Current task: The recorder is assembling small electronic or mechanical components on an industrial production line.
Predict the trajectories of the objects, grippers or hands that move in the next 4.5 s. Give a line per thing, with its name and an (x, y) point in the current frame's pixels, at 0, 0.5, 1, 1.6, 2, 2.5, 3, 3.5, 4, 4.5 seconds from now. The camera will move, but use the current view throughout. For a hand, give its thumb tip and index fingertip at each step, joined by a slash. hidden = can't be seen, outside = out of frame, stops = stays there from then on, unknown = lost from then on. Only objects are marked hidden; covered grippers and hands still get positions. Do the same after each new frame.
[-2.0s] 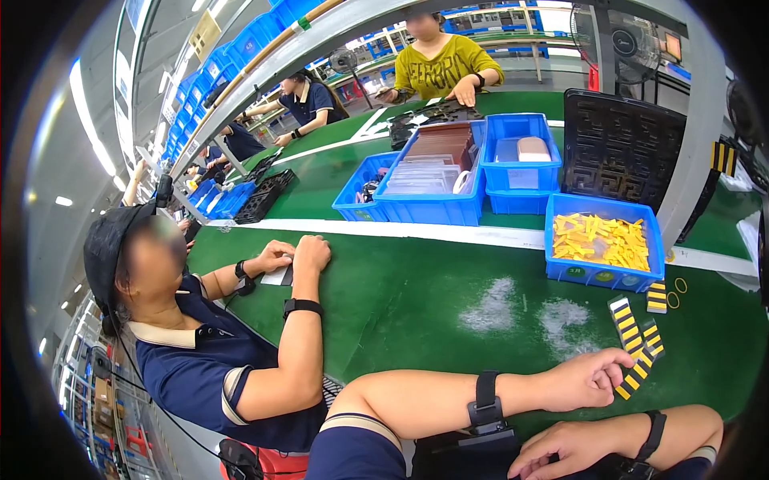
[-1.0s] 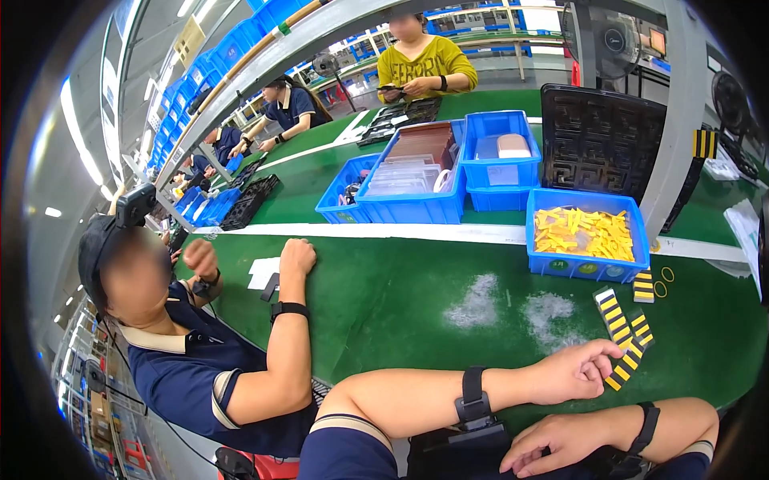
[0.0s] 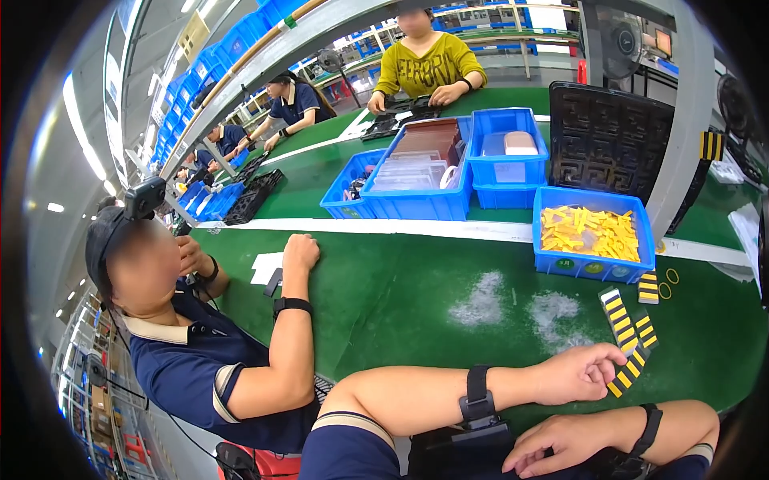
yellow and black striped strip: (627, 373) (627, 374) (628, 376) (628, 377) (626, 376) (626, 378) (628, 385) (627, 392) (619, 402) (614, 401)
left hand: (600, 394)/(621, 362) (600, 393)/(621, 364) (604, 393)/(624, 364) (603, 394)/(624, 365) (603, 393)/(624, 365) (602, 395)/(624, 362) (601, 397)/(617, 380) (600, 399)/(612, 388) (602, 396)/(606, 393) (604, 396)/(607, 394)

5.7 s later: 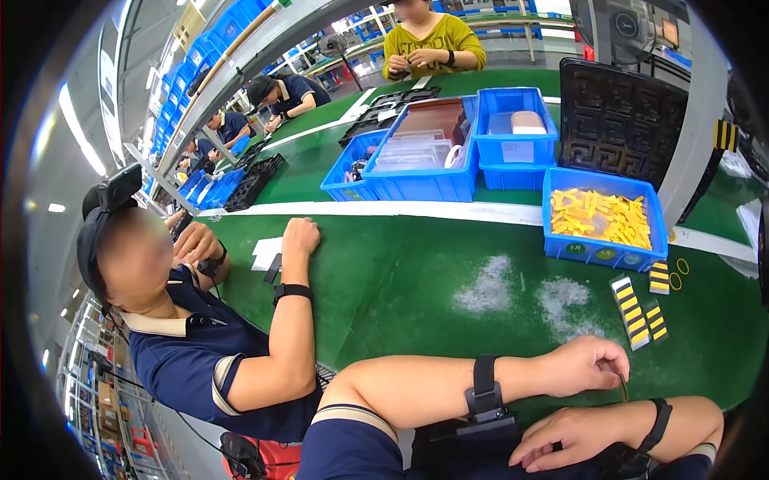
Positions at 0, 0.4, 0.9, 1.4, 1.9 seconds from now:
yellow and black striped strip: (624, 388) (627, 382) (633, 384) (612, 378) (599, 380)
left hand: (614, 386)/(619, 380) (617, 383)/(621, 377) (613, 387)/(619, 378) (596, 379)/(600, 375) (582, 377)/(587, 371)
right hand: (532, 470)/(512, 465) (533, 471)/(510, 465) (528, 471)/(509, 464) (513, 479)/(500, 470) (734, 269)/(736, 259)

